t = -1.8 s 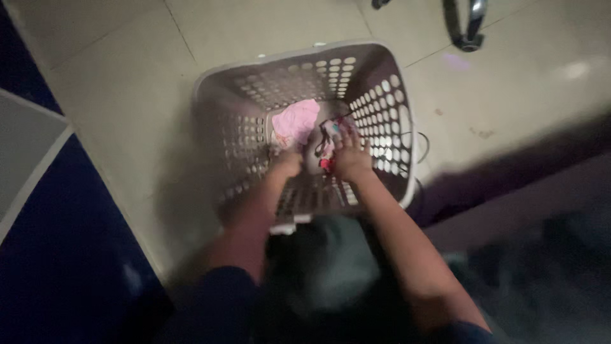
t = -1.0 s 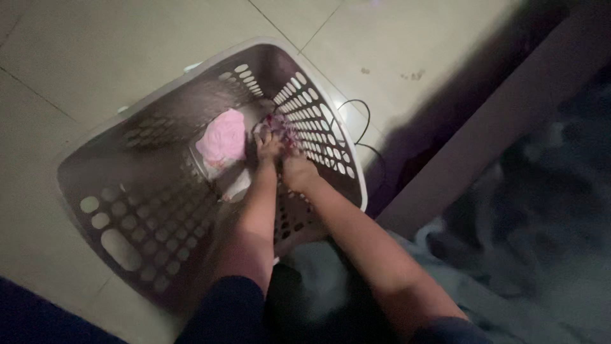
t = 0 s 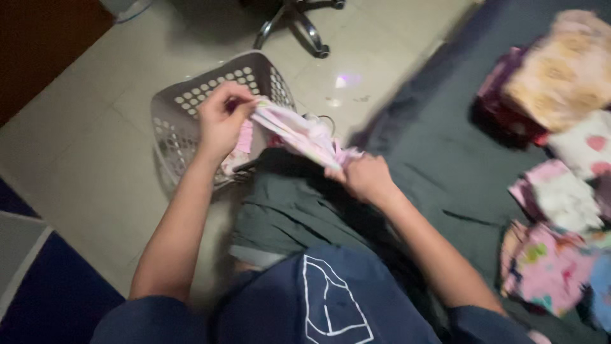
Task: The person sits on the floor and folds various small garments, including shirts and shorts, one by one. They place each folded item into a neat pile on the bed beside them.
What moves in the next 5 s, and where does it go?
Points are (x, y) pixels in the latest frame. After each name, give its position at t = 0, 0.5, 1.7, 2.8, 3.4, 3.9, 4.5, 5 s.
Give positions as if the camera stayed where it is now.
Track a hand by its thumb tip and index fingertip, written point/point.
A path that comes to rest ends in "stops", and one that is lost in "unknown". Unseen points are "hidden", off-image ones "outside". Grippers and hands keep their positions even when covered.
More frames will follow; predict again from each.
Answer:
pink dinosaur-print shirt: (304, 136) (323, 177) (321, 170) (199, 179) (196, 172) (171, 184) (157, 204) (177, 193)
left hand: (252, 106)/(249, 100) (257, 192)/(260, 186) (257, 135)/(267, 130) (186, 226)/(183, 223) (167, 219)/(162, 217) (138, 222)/(134, 221) (119, 210)/(111, 205) (159, 205)/(154, 193)
right hand: (328, 179)/(351, 177) (392, 197)/(398, 201) (383, 168)/(382, 163) (212, 141)/(208, 145) (236, 164)/(235, 146) (229, 182)/(216, 175) (190, 214)/(170, 212) (231, 182)/(221, 180)

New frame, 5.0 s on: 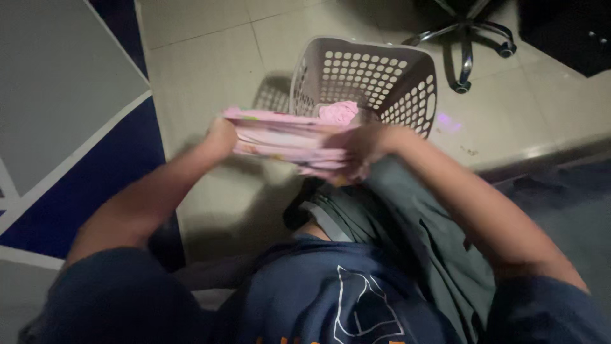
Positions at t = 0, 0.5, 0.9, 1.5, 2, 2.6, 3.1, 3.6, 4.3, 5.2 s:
pink dinosaur-print shirt: (291, 140) (346, 148) (301, 144) (304, 140) (310, 134) (298, 123) (368, 141) (408, 223) (378, 222) (382, 231)
left hand: (257, 138)/(256, 124) (295, 217)/(309, 205) (244, 159)/(242, 150) (242, 145)/(241, 140) (249, 140)/(248, 138) (228, 132)/(222, 125) (286, 115)/(294, 106) (305, 226)/(314, 221) (351, 164)/(355, 168) (362, 203)/(376, 190)
right hand: (351, 163)/(339, 156) (363, 143)/(364, 124) (330, 164)/(325, 142) (340, 158)/(331, 143) (349, 164)/(342, 151) (381, 135)/(369, 131) (486, 165)/(472, 153) outside/(480, 342) (478, 215)/(481, 223) (427, 234)/(446, 210)

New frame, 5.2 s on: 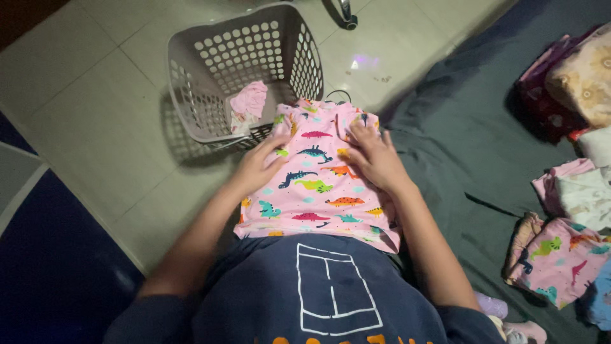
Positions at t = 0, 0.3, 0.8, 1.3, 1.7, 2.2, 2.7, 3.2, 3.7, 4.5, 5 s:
pink dinosaur-print shirt: (317, 177) (315, 175) (316, 144) (316, 138) (314, 117) (381, 178) (372, 186) (394, 165) (375, 188) (370, 189) (413, 208)
pink dinosaur-print shorts: (561, 260) (561, 260) (561, 260) (561, 260) (561, 260) (561, 260) (561, 260) (588, 237) (555, 238) (461, 205) (460, 217)
left hand: (279, 162)/(285, 144) (233, 236)/(259, 211) (223, 150)/(224, 140) (259, 170)/(270, 137) (250, 122)/(255, 115) (296, 106)/(306, 104) (369, 154)/(371, 127) (545, 231)/(546, 227) (341, 163)/(329, 133) (349, 156)/(354, 152) (443, 188)/(441, 186)
right hand: (348, 159)/(354, 129) (386, 254)/(369, 219) (410, 143)/(409, 143) (365, 166)/(360, 145) (380, 116)/(376, 113) (502, 168)/(503, 165) (404, 226)/(431, 201) (535, 228)/(579, 228) (544, 231)/(547, 231) (439, 226)/(452, 209) (398, 226)/(405, 216)

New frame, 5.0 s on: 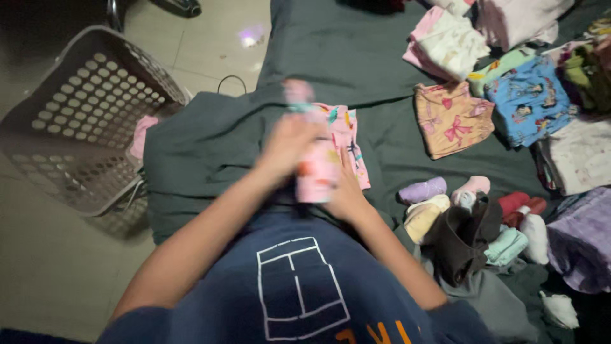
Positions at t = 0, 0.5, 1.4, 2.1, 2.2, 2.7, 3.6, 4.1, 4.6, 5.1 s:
pink dinosaur-print shirt: (317, 158) (331, 153) outside outside outside hidden hidden outside stops
plain pink shorts: (142, 137) (142, 137) (142, 137) (142, 137) (142, 137) (142, 137) (135, 100) (152, 137) (211, 146) (225, 139)
left hand: (318, 127)/(320, 126) (298, 148)/(286, 131) outside outside outside (188, 178)/(185, 177) (135, 133)/(126, 130) (114, 155)/(97, 153) (164, 203)/(172, 193) (169, 150)/(169, 142)
right hand: (306, 184)/(311, 171) (315, 154)/(326, 121) outside outside outside (200, 144)/(188, 129) (139, 126)/(131, 117) (221, 127)/(214, 119) (271, 127)/(271, 109) (296, 94)/(306, 77)

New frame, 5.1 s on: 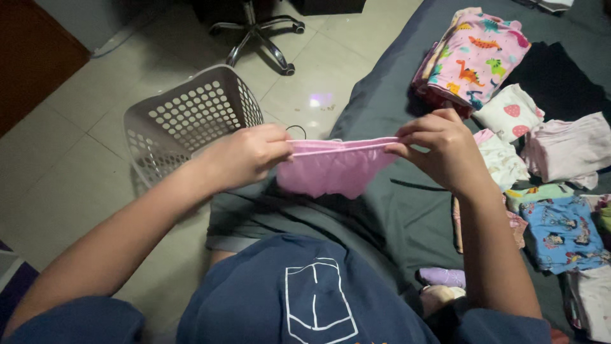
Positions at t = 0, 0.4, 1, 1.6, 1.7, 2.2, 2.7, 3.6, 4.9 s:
plain pink shorts: (334, 166) (349, 166) (356, 129) (342, 159) (321, 170) (348, 171) (383, 166) (536, 117) hidden
peach bow-print shirt with pale inside: (213, 144) (213, 144) (213, 144) (213, 144) (213, 144) (213, 144) hidden hidden (230, 150)
left hand: (285, 161)/(288, 155) (286, 171)/(330, 165) (360, 127)/(351, 118) (290, 169)/(301, 130) (279, 181)/(292, 147) (338, 195)/(337, 170) (369, 161)/(374, 155) (458, 169)/(456, 160) (239, 158)/(238, 159)
right hand: (389, 153)/(400, 143) (397, 143)/(413, 135) (351, 161)/(356, 141) (427, 164)/(429, 160) (397, 165)/(399, 160) (368, 186)/(371, 173) (375, 171)/(376, 161) (494, 127)/(523, 115) (261, 133)/(254, 127)

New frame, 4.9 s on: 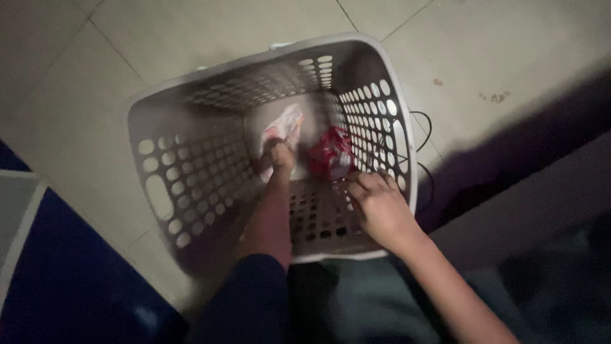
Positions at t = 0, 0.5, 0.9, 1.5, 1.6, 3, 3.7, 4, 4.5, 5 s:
peach bow-print shirt with pale inside: (283, 134) (422, 272) outside outside outside outside outside outside outside outside
left hand: (290, 142)/(289, 140) (391, 297)/(407, 282) outside outside outside outside outside outside outside (137, 341)/(164, 317)
right hand: (356, 206)/(347, 188) (411, 286)/(411, 259) outside outside outside outside outside outside/(594, 340) (601, 308)/(610, 289) outside

